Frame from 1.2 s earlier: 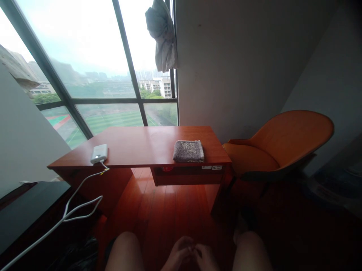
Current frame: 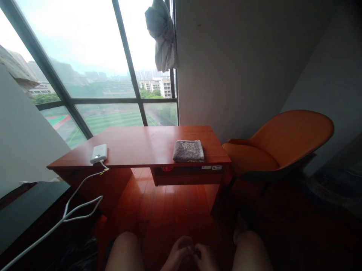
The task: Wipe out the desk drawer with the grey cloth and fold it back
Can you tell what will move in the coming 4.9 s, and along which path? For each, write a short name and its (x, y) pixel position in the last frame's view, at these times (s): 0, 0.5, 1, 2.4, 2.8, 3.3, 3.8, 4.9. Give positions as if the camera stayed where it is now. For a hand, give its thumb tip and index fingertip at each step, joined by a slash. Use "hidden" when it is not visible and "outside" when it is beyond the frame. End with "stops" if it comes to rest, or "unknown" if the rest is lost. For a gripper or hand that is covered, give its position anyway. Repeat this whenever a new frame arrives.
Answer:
left hand: (190, 250)/(192, 242) (191, 251)/(192, 242) (191, 251)/(192, 243) (191, 252)/(191, 242) (191, 251)/(191, 242) (196, 250)/(193, 254) (197, 251)/(194, 256) (196, 252)/(195, 258)

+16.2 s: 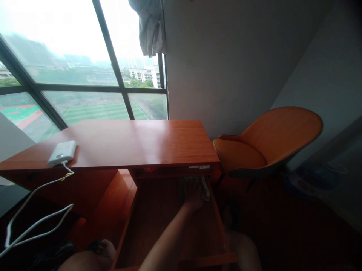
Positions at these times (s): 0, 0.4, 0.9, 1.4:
grey folded cloth: (195, 187) (194, 183) (163, 184) (186, 182)
left hand: (204, 200)/(200, 184) (199, 190)/(198, 175) (166, 190)/(167, 178) (189, 188)/(189, 175)

